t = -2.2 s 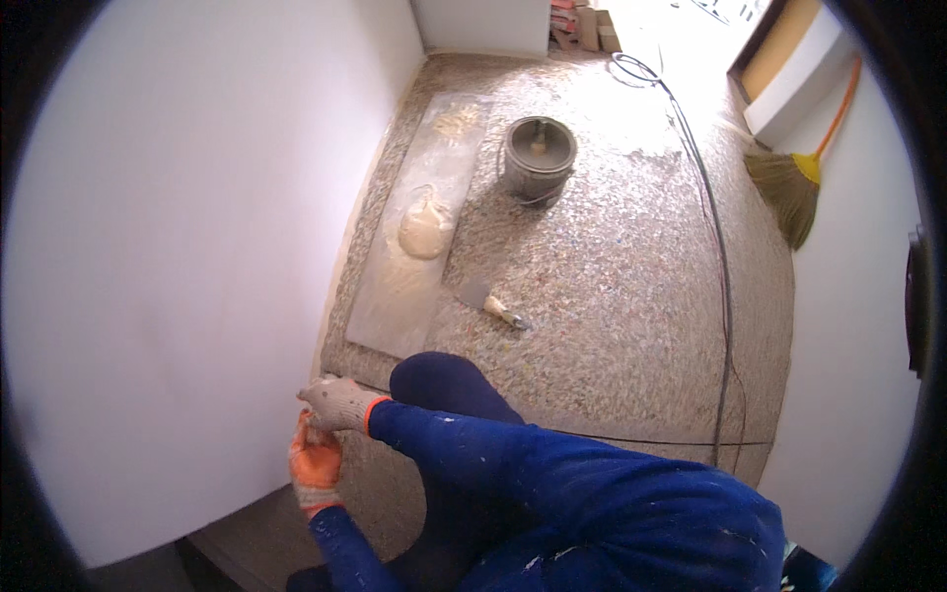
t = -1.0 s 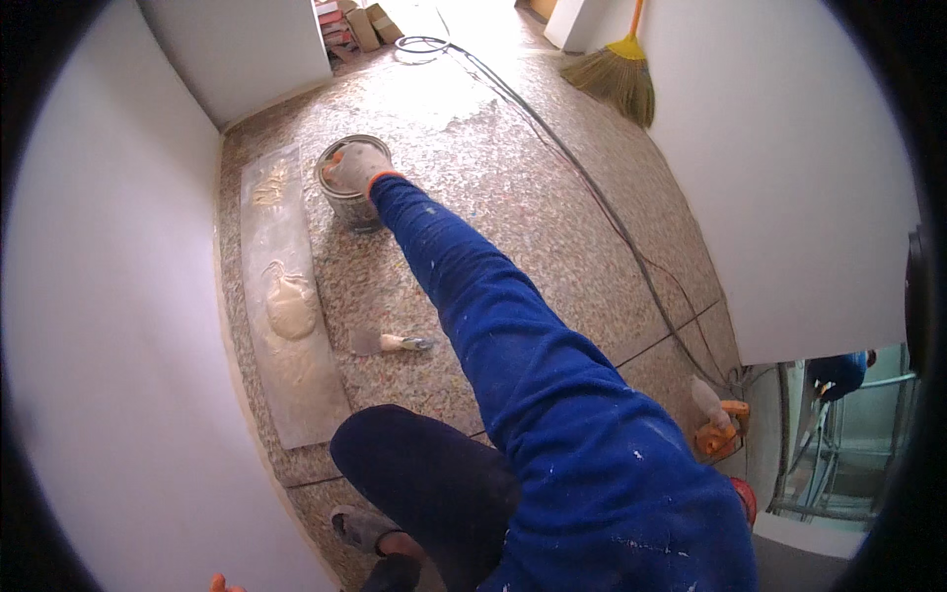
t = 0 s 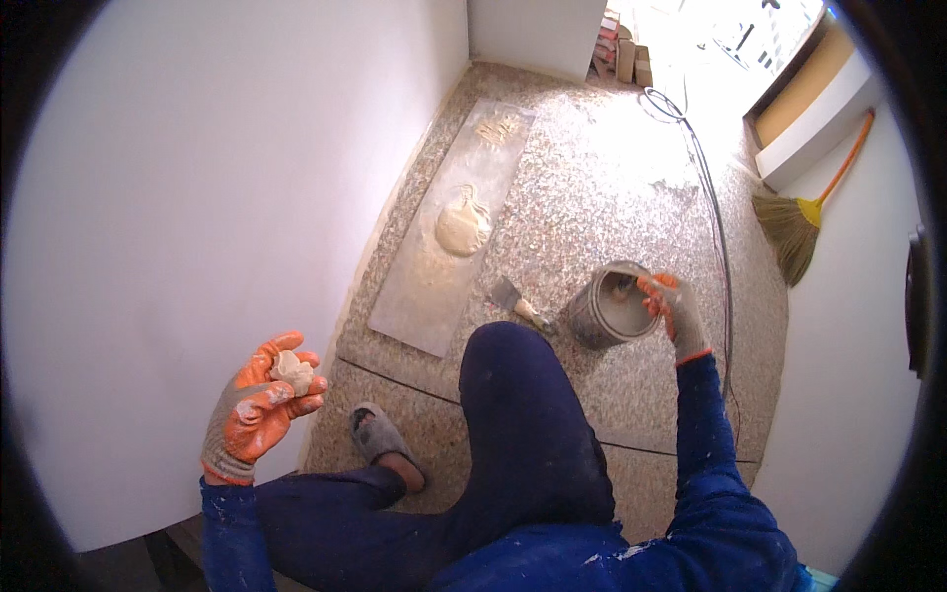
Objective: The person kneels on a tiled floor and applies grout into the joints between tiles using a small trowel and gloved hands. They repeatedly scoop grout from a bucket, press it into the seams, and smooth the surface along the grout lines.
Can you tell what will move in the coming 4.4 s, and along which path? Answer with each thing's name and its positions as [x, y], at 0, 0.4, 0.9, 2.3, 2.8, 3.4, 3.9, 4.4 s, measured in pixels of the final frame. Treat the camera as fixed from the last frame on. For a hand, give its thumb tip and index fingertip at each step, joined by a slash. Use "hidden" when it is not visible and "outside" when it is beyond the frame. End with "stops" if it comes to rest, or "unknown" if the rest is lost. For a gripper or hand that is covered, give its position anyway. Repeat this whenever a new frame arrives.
dark paint-stained bucket: [613, 305] [611, 344] [584, 335] [618, 342] stops
piece of beige putty: [291, 371] [313, 354] [310, 341] hidden hidden [639, 336] [588, 317] [516, 292]
left hand: [287, 388]/[294, 337] [304, 361]/[316, 320] [298, 342]/[316, 319] [619, 333]/[626, 311] [411, 258]/[425, 252] [426, 280]/[444, 272] [495, 316]/[507, 310] [513, 291]/[516, 296]
right hand: [645, 281]/[641, 283] [643, 322]/[638, 332] [629, 310]/[630, 329] [613, 340]/[619, 306] [605, 360]/[602, 356] [654, 328]/[636, 324] [652, 322]/[656, 312] [514, 303]/[523, 283]

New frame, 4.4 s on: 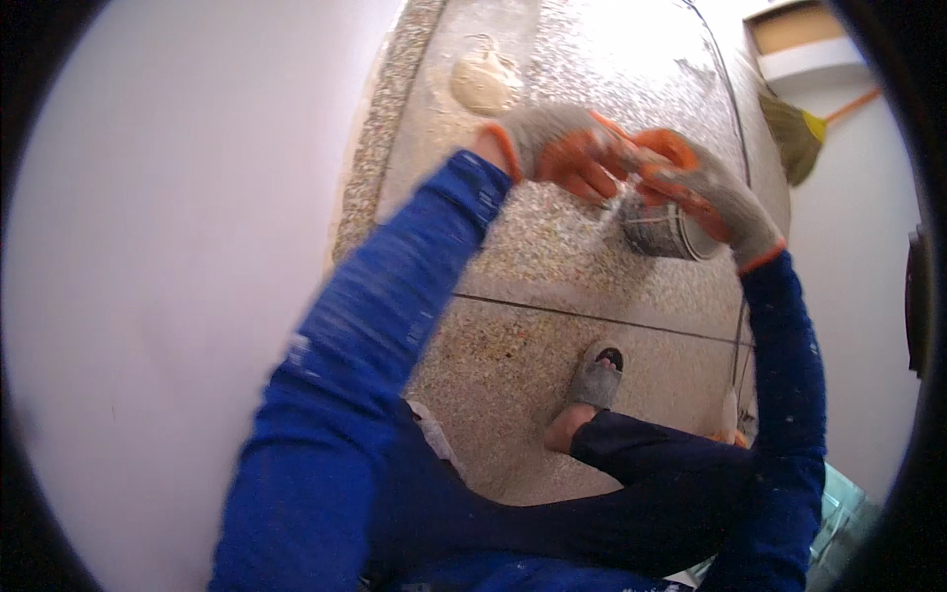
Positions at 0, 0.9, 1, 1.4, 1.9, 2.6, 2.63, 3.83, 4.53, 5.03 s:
piece of beige putty: [633, 157] [390, 305] [382, 300] [363, 283] [368, 283] [359, 283] stops
left hand: [629, 156]/[625, 162] [378, 303]/[382, 303] [369, 293]/[373, 295] [356, 298]/[350, 289] [361, 293]/[358, 279] [373, 310]/[342, 286] [371, 310]/[340, 285] [366, 311]/[335, 281] stops
right hand: [651, 172]/[633, 146] [397, 317]/[394, 292] [393, 313]/[388, 285] [392, 299]/[382, 275] [387, 296]/[381, 279] stops

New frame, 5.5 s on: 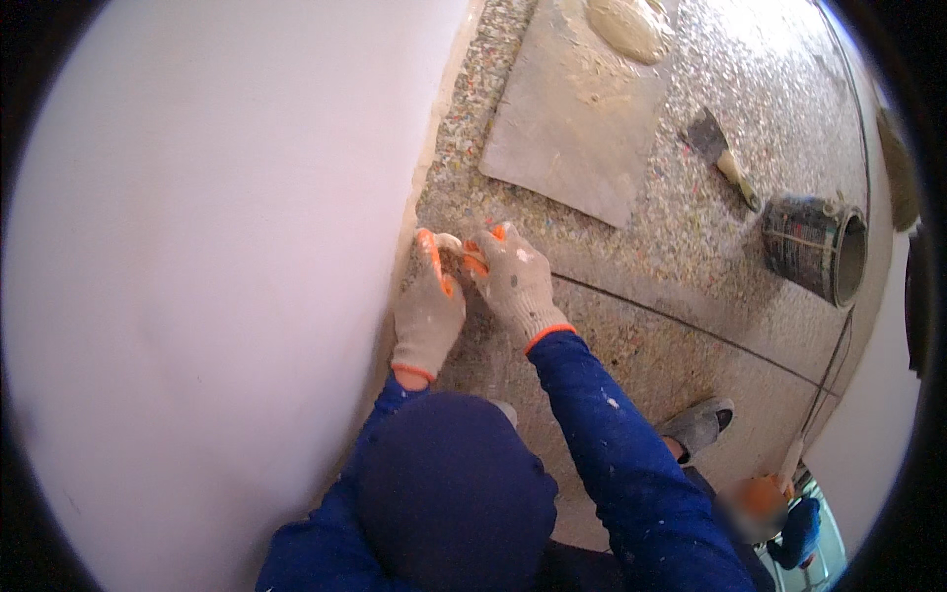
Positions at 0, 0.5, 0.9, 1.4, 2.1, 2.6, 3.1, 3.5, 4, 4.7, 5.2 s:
piece of beige putty: [450, 243] [467, 252] [446, 237] [456, 239] [456, 239] [453, 236] [456, 237] [462, 240] [456, 238] [494, 249] [496, 251]
left hand: [450, 282]/[420, 234] [462, 261]/[463, 235] [439, 273]/[431, 234] [456, 267]/[438, 223] [459, 262]/[426, 236] [482, 265]/[453, 238] [492, 270]/[460, 247] [493, 268]/[470, 241] [472, 266]/[463, 236] [474, 254]/[485, 225] [483, 258]/[488, 237]
right hand: [478, 266]/[482, 247] [485, 266]/[490, 249] [484, 254]/[489, 242] [492, 253]/[498, 240] [512, 259]/[516, 251] [514, 264]/[518, 251] [524, 264]/[523, 253] [526, 263]/[522, 253] [529, 263]/[523, 253] [545, 258]/[539, 243] [541, 254]/[536, 241]

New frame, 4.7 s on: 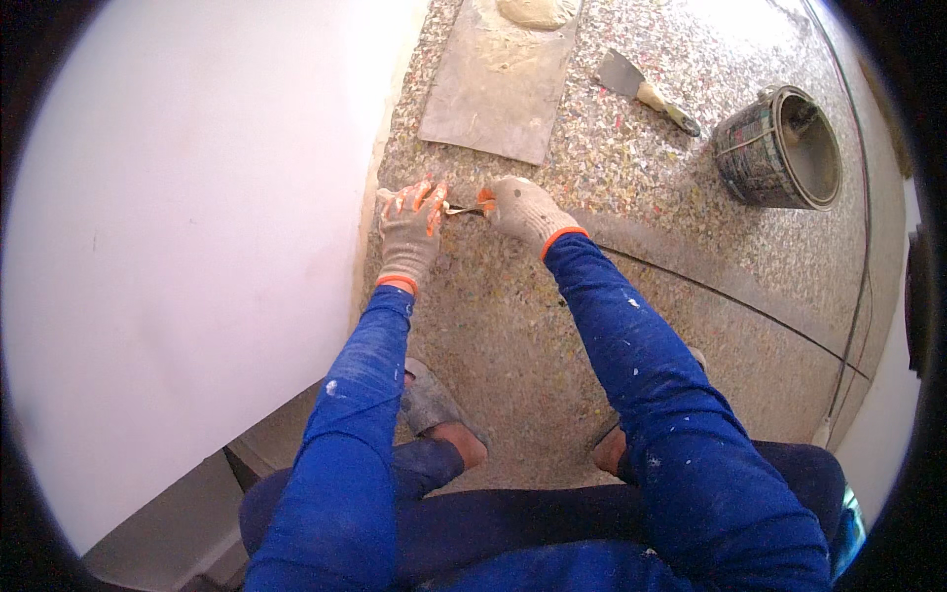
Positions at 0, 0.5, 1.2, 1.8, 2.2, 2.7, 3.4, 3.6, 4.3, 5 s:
piece of beige putty: [447, 207] [449, 209] [428, 202] [426, 203] [425, 202] [425, 203] [475, 209] [396, 195] stops
left hand: [432, 214]/[438, 187] [440, 218]/[443, 199] [417, 219]/[394, 197] [421, 218]/[396, 204] [428, 212]/[401, 200] [454, 210]/[418, 200] unknown

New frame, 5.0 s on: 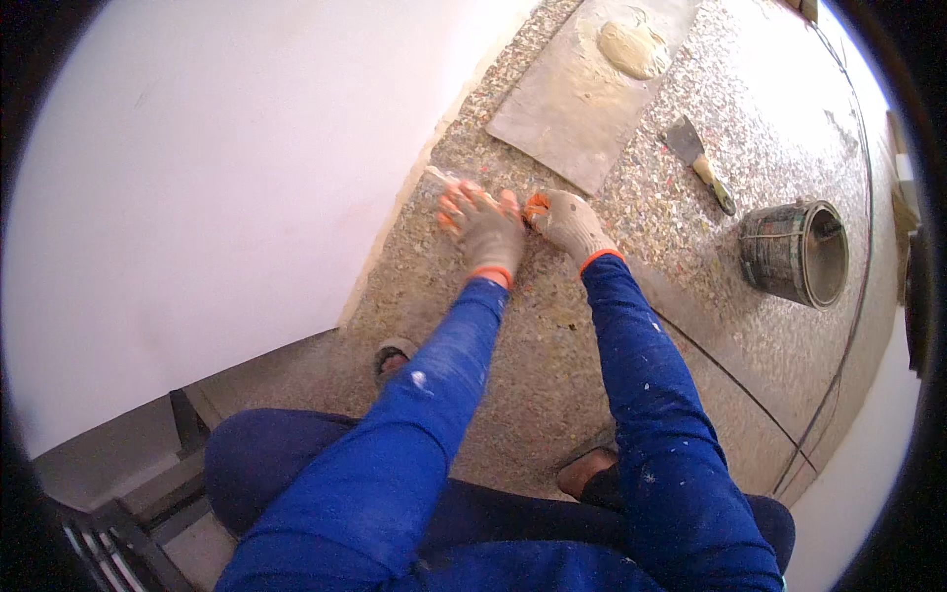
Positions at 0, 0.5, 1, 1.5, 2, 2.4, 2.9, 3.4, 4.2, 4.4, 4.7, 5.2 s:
piece of beige putty: [444, 178] [472, 191] [457, 183] [454, 182] [453, 180] [469, 190] [467, 188] [464, 187] [467, 190] [466, 189] [477, 194] [476, 193]
left hand: [504, 195]/[460, 182] [497, 225]/[471, 197] [494, 214]/[488, 190] [506, 219]/[505, 201] [507, 216]/[505, 200] [492, 215]/[481, 206] [497, 216]/[489, 207] [496, 213]/[485, 209] [506, 226]/[494, 196] [513, 232]/[497, 198] [513, 238]/[498, 203] [517, 235]/[485, 205]
right hand: [532, 214]/[534, 208] [530, 214]/[532, 206] [531, 212]/[531, 208] [535, 218]/[538, 208] [535, 210]/[538, 207] [529, 213]/[531, 203] [523, 214]/[525, 206] [512, 212]/[516, 203] [530, 232]/[534, 221] [535, 233]/[537, 224] [546, 222]/[549, 219] [536, 225]/[538, 204]

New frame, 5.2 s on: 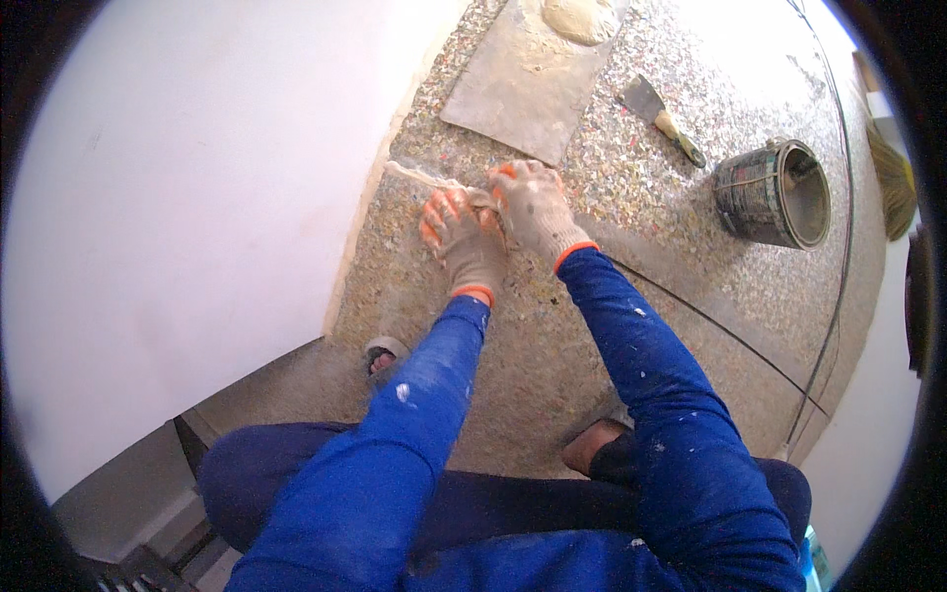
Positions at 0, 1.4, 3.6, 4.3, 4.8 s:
piece of beige putty: [440, 182] [420, 178] [430, 187] [493, 207] [491, 207]
left hand: [487, 218]/[451, 193] [494, 196]/[443, 188] [484, 195]/[435, 197] [459, 172]/[409, 169] [472, 199]/[434, 170]
right hand: [504, 205]/[503, 184] [540, 172]/[510, 127] [592, 187]/[569, 156] stops

